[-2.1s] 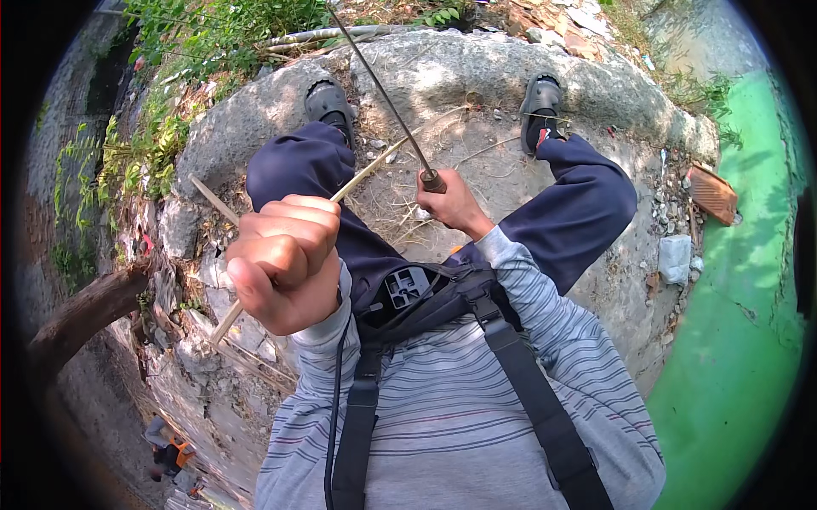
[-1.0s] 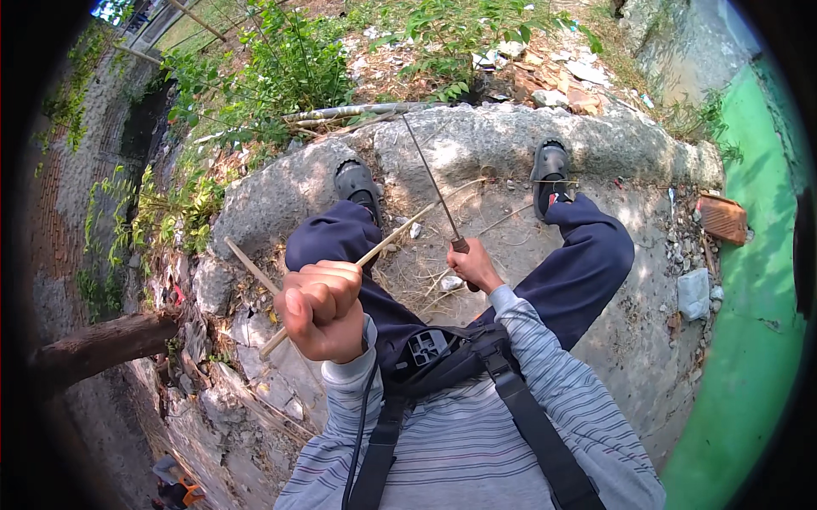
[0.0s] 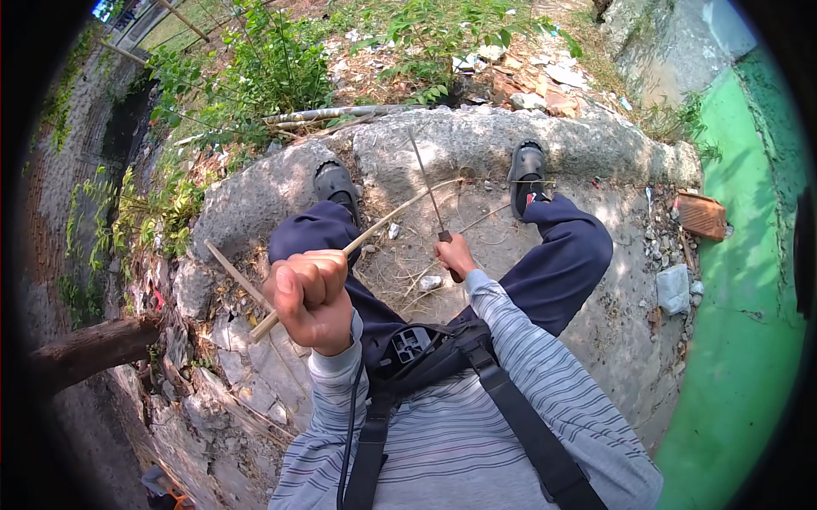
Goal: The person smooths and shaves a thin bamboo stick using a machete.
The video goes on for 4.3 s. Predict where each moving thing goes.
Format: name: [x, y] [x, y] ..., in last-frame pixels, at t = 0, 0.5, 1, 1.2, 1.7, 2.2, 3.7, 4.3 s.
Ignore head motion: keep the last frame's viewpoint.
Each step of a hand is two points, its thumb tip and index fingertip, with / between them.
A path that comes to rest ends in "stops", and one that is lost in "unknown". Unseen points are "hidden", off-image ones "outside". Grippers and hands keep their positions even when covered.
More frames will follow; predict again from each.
machete with brown wooden handle: [430, 194] [452, 181] [403, 184] [398, 181] [415, 171] [410, 176] [427, 155] [410, 151]
thin bamboo stick: [357, 242] [339, 246] [338, 249] [335, 246] [349, 237] [350, 225] [398, 142] [380, 152]
left hand: [266, 274]/[300, 306] [272, 264]/[296, 287] [278, 276]/[301, 293] [259, 268]/[292, 291] [257, 263]/[291, 293] [257, 236]/[290, 267] [266, 76]/[320, 128] [246, 84]/[305, 140]
right hand: [434, 249]/[437, 251] [447, 240]/[448, 242] [422, 262]/[429, 268] [419, 259]/[426, 260] [421, 250]/[426, 254] [420, 253]/[427, 258] [418, 221]/[423, 230] [410, 228]/[416, 235]

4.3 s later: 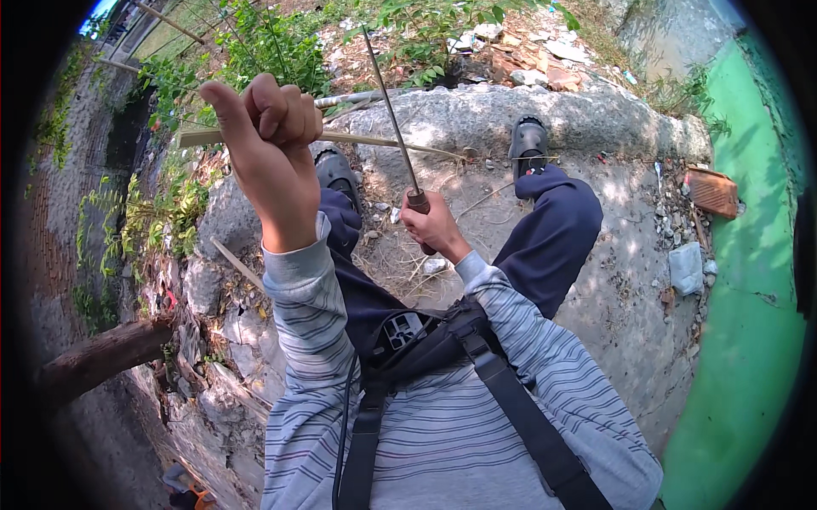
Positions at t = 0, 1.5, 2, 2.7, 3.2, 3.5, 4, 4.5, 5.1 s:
machete with brown wooden handle: [397, 134] [395, 142] [408, 145] [389, 152] [381, 148] [413, 160] [417, 163] [418, 164] [432, 171]
thin bamboo stick: [337, 136] [339, 163] [341, 166] [321, 190] [311, 189] [308, 195] [310, 192] [311, 195] [319, 209]
left hand: [196, 90]/[263, 134] [197, 152]/[270, 178] [200, 172]/[274, 194] [187, 218]/[250, 231] [190, 223]/[250, 235] [189, 234]/[249, 245] [192, 236]/[249, 247] [193, 239]/[248, 251] [201, 250]/[259, 266]
right hand: [401, 212]/[408, 219] [404, 217]/[413, 224] [414, 217]/[420, 220] [407, 225]/[413, 231] [407, 220]/[415, 225] [416, 219]/[421, 223] [420, 218]/[427, 222] [429, 216]/[436, 221] [435, 219]/[439, 224]

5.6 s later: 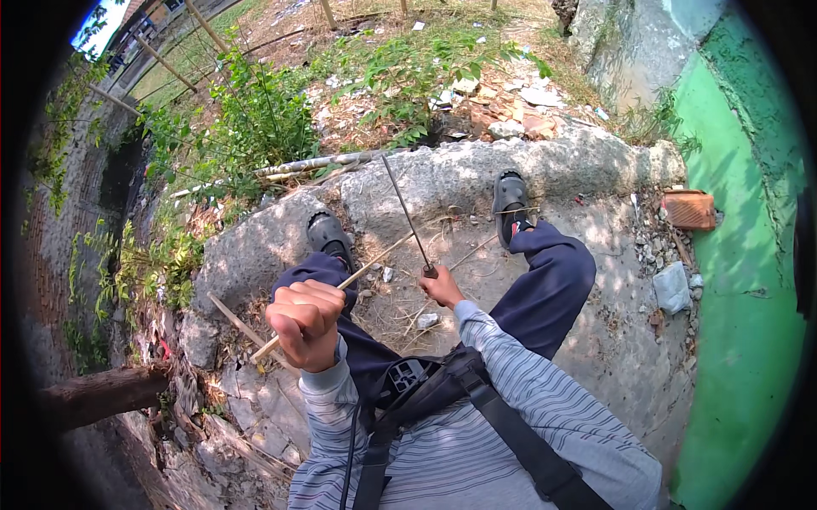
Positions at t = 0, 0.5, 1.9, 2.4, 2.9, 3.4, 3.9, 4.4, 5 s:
machete with brown wooden handle: [410, 223] [411, 219] [447, 245] [457, 252] [431, 233] [420, 223] [422, 229] [416, 229] [436, 242]
thin bamboo stick: [356, 275] [371, 280] [358, 266] [345, 243] [350, 234] [347, 237] [332, 247] [337, 277] [344, 312]
left hand: [258, 322]/[299, 335] [287, 340]/[313, 349] [267, 290]/[313, 319] [241, 242]/[292, 279] [233, 228]/[282, 269] [230, 237]/[275, 278] [224, 259]/[268, 294] unknown
right hand: [421, 280]/[425, 283] [419, 275]/[423, 279] [446, 284]/[448, 287] [450, 283]/[451, 284] [425, 277]/[430, 279] [425, 274]/[429, 278] [427, 277]/[430, 279] [423, 278]/[427, 283] [434, 280]/[436, 286]

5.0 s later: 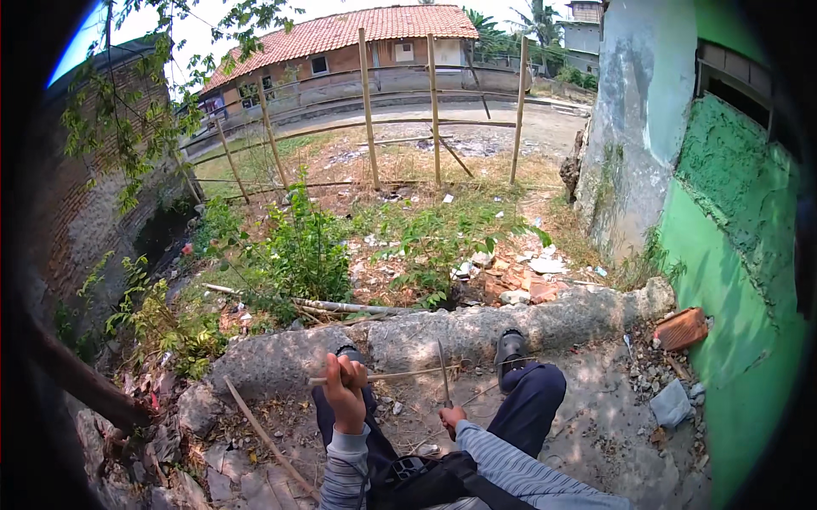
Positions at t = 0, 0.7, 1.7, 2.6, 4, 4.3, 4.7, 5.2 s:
machete with brown wooden handle: [446, 380] [427, 361] [423, 357] [440, 364] [388, 323] [377, 336] [389, 338] [410, 347]
thin bamboo stick: [380, 376] [329, 375] [356, 349] [356, 344] [357, 334] [358, 342] [368, 338] [367, 337]
left hand: [321, 355]/[337, 384] [259, 377]/[289, 400] [283, 365]/[314, 395] [286, 359]/[318, 390] [277, 327]/[308, 349] [274, 346]/[308, 362] [278, 347]/[316, 362] [294, 355]/[327, 374]
right hand: [439, 411]/[441, 416] [428, 397]/[433, 402] [429, 396]/[431, 399] [444, 395]/[448, 399] [390, 374]/[401, 381] [389, 385]/[402, 390] [400, 383]/[407, 388] [411, 380]/[417, 386]

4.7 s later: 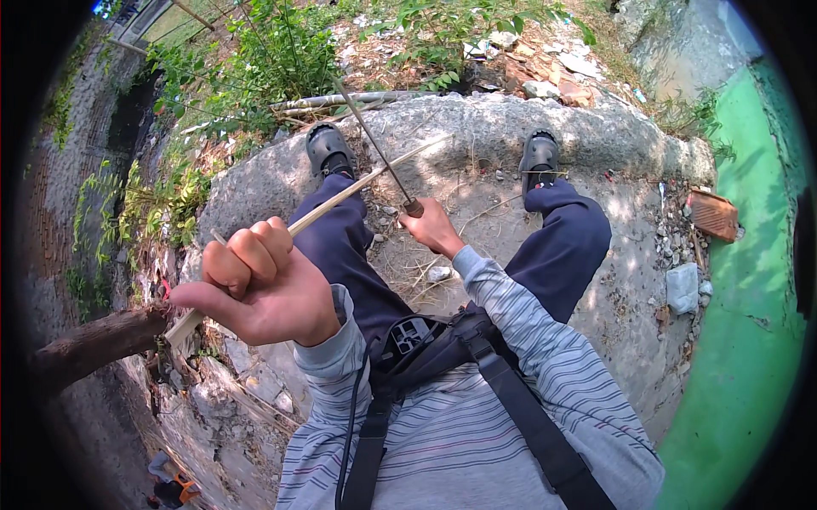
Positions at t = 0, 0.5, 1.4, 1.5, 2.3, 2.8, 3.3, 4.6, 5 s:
machete with brown wooden handle: [380, 154] [413, 161] [407, 154] [399, 167] [406, 161] [419, 164] [422, 159] [481, 91] [499, 75]
thin bamboo stick: [322, 208] [314, 219] [286, 275] [296, 280] [343, 260] [340, 249] [337, 241] [362, 211] [401, 168]
left hand: [168, 307]/[236, 293] [189, 320]/[260, 310] [212, 334]/[269, 331] [230, 353]/[284, 341] [254, 378]/[307, 355] [246, 366]/[299, 350] [255, 355]/[298, 344] [209, 392]/[240, 354] [364, 414]/[340, 367]
right hand: [400, 219]/[410, 222] [415, 208]/[423, 215] [437, 191]/[429, 227] [435, 207]/[428, 243] [429, 211]/[431, 243] [428, 198]/[431, 228] [431, 188]/[433, 219] [446, 123]/[436, 135] [459, 103]/[456, 117]

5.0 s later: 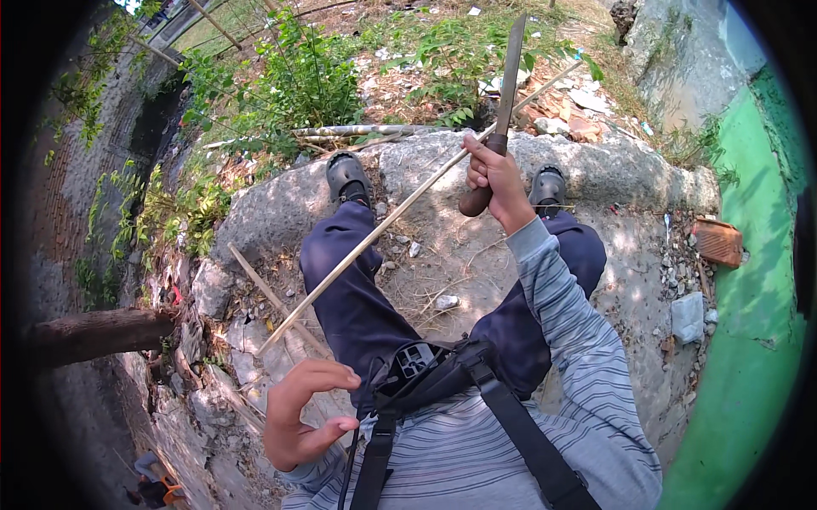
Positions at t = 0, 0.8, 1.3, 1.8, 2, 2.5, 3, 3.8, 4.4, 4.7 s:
machete with brown wooden handle: [504, 112] [527, 111] [376, 170] [395, 156] [377, 180] [390, 152] [395, 146] [474, 107] [520, 98] [527, 100]
thin bamboo stick: [415, 195] [479, 172] [447, 141] [444, 138] [437, 125] [426, 115] [432, 118] [451, 178] [490, 142] [488, 131]
left hand: [365, 409]/[348, 363] [395, 276]/[399, 281] [408, 246]/[416, 256] [397, 246]/[397, 250] [397, 239]/[397, 245] [396, 250]/[399, 262] [382, 269]/[384, 277] [337, 305]/[325, 277] [446, 232]/[456, 237] [437, 233]/[447, 239]
right hand: [468, 138]/[466, 151] [496, 143]/[484, 154] [439, 225]/[444, 215] [443, 216]/[447, 210] [435, 231]/[438, 219] [437, 205]/[441, 198] [420, 211]/[422, 208] [448, 172]/[458, 185] [486, 145]/[486, 151] [490, 147]/[490, 150]

